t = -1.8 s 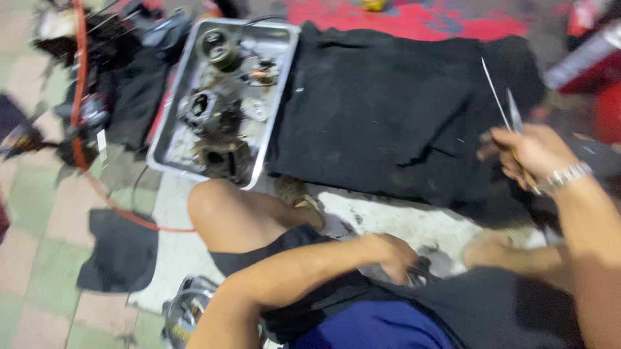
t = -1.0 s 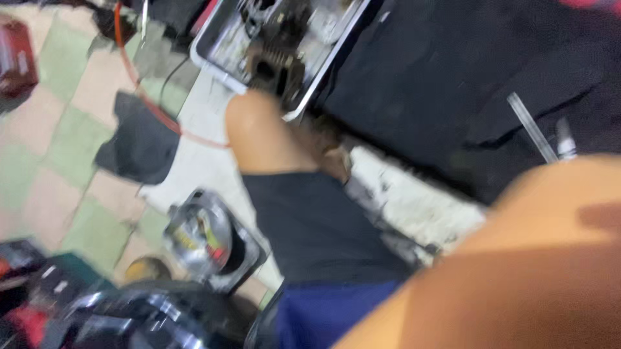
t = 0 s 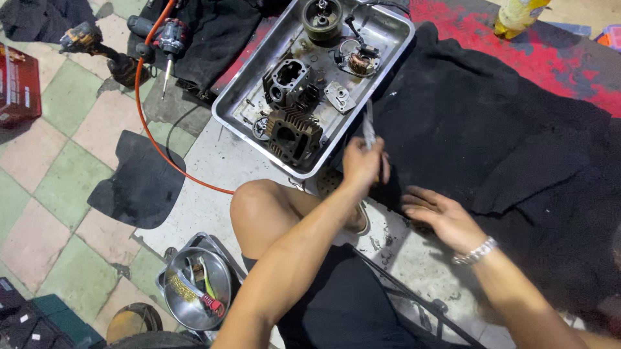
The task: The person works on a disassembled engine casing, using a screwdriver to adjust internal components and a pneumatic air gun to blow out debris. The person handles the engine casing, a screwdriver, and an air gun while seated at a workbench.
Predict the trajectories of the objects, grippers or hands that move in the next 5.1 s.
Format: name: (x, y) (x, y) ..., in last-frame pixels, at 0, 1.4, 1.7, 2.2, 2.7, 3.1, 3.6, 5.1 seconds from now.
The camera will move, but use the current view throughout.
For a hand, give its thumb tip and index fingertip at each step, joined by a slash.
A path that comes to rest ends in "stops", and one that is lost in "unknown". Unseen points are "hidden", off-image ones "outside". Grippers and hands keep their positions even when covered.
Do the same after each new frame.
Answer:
screwdriver and orange-handled pliers: (369, 138) (435, 183) (436, 165) (514, 169) outside stops
left hand: (382, 137)/(373, 143) (420, 188)/(403, 187) (421, 177)/(399, 166) (474, 176)/(451, 166) (530, 208)/(522, 196) (518, 191)/(559, 204) (468, 223)/(456, 200) (420, 245)/(421, 221)
right hand: (409, 208)/(407, 187) (476, 246)/(499, 220) (476, 286)/(470, 257) (447, 303)/(436, 269) (510, 275)/(510, 249) (538, 230)/(542, 189) (480, 266)/(482, 227) (480, 258)/(483, 226)

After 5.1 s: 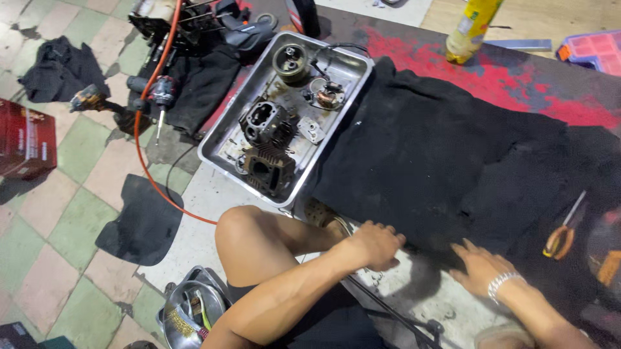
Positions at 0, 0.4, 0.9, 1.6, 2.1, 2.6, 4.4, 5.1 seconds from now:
engine casing with long studs: (175, 24) (175, 24) (175, 24) (175, 24) (175, 24) (175, 24) (175, 24) (181, 64)
small black rag: (509, 194) (509, 194) (509, 194) (522, 170) (506, 91) (471, 74) stops
left hand: (394, 262)/(396, 240) (344, 200)/(332, 186) (313, 188)/(313, 193) (387, 233)/(390, 230) (415, 259)/(428, 241) (337, 187)/(333, 182) (299, 166)/(302, 170) (313, 203)/(310, 205)
right hand: (453, 274)/(456, 244) (463, 262)/(465, 231) (462, 260)/(465, 230) (458, 206)/(488, 170) (520, 129)/(523, 109) (358, 137)/(358, 128) unknown

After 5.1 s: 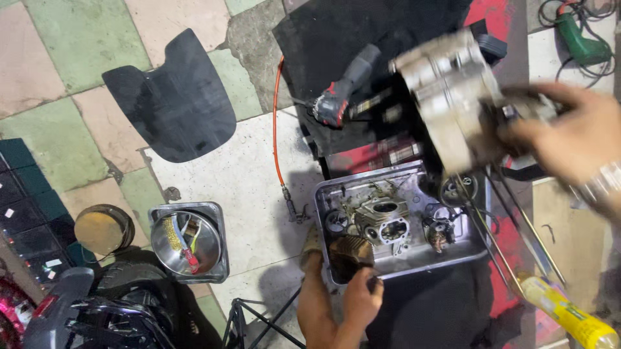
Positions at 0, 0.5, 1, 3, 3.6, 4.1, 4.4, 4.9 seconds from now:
engine casing with long studs: (448, 102) outside outside (560, 343) (560, 343) (495, 332) (496, 330) outside
left hand: (380, 279)/(375, 272) (366, 256)/(362, 252) (414, 296)/(411, 292) (434, 312)/(441, 288) (465, 268)/(443, 237) (476, 258)/(463, 229) (480, 261)/(466, 232) (462, 264)/(446, 257)
right hand: (507, 138)/(516, 99) outside outside outside (490, 348)/(479, 323) (479, 337)/(465, 312) (480, 333)/(459, 310) (486, 348)/(469, 341)

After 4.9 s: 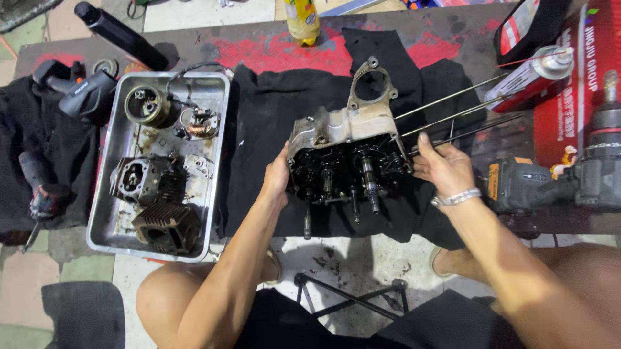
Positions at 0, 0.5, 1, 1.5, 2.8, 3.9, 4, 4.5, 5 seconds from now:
engine casing with long studs: (349, 153) (351, 152) (341, 118) (333, 103) (322, 85) (321, 85) (321, 85) (321, 88) (326, 95)
left hand: (288, 143)/(303, 151) (294, 146)/(298, 149) (296, 142)/(302, 144) (288, 137)/(296, 145) (276, 140)/(289, 136) (277, 142)/(286, 136) (276, 142)/(285, 136) (277, 146)/(284, 140) (276, 131)/(265, 124)
right hand: (423, 139)/(424, 155) (417, 114)/(422, 119) (391, 64)/(396, 71) (398, 73)/(398, 78) (392, 99)/(386, 97) (390, 99)/(385, 95) (388, 99)/(383, 96) (385, 90)/(379, 92) (383, 91)/(382, 89)

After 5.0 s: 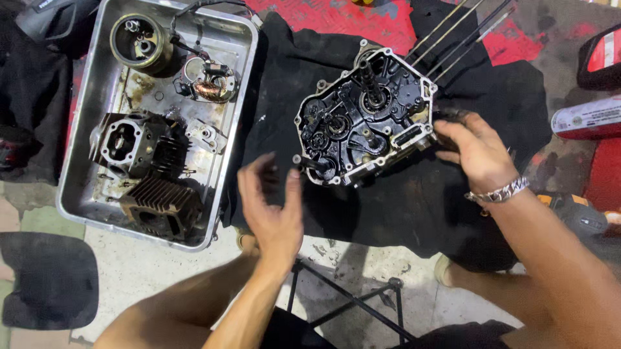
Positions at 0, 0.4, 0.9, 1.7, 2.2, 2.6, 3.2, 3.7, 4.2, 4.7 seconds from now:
engine casing with long studs: (367, 118) (368, 114) (378, 112) (374, 119) (376, 118) (381, 110) stops
small square filter screen: (409, 136) hidden hidden hidden (411, 124) (416, 146) (435, 180) (416, 180) (415, 173) (406, 148)
left hand: (298, 173)/(283, 159) (415, 125)/(406, 127) (413, 110)/(406, 118) (389, 125)/(379, 113) (387, 125)/(383, 119) (389, 147)/(389, 144) (416, 190)/(423, 182) (411, 197)/(404, 157) (407, 199)/(400, 158) (397, 194)/(396, 154)
right hand: (443, 126)/(438, 118) (446, 131)/(446, 118) (454, 132)/(457, 118) (457, 131)/(459, 114) (455, 135)/(456, 118) (467, 149)/(458, 135) (453, 175)/(439, 167) (439, 188)/(438, 175) (435, 198)/(434, 186) (450, 204)/(446, 193)

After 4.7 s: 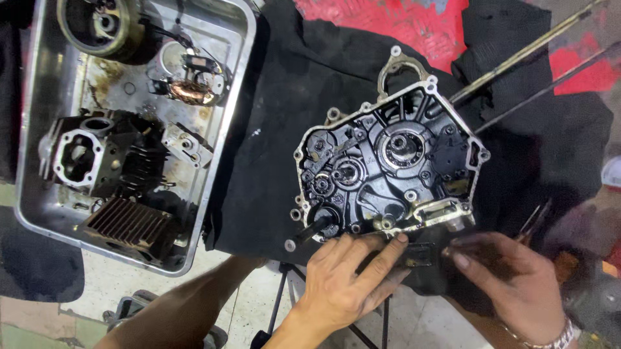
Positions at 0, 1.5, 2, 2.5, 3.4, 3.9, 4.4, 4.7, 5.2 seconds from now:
engine casing with long studs: (390, 165) (390, 165) (390, 165) (366, 160) (379, 161) (375, 165) (397, 236) (396, 244) (390, 187)
small square filter screen: (417, 254) hidden hidden (197, 171) stops
left hand: (402, 277)/(403, 236) (210, 176)/(176, 166) (258, 174)/(234, 145) (298, 213)/(275, 187) (319, 240)/(303, 210) (294, 231)/(299, 220) (259, 202)/(275, 223) (281, 193)/(290, 214) (282, 142)/(289, 164)
right hand: (462, 263)/(458, 247) (485, 233)/(482, 218) (478, 201)/(478, 184) (488, 99)/(470, 99) (523, 89)/(469, 96) (501, 101)/(463, 107) (581, 182)/(522, 177) (554, 205)/(521, 204) (556, 146)/(503, 136)

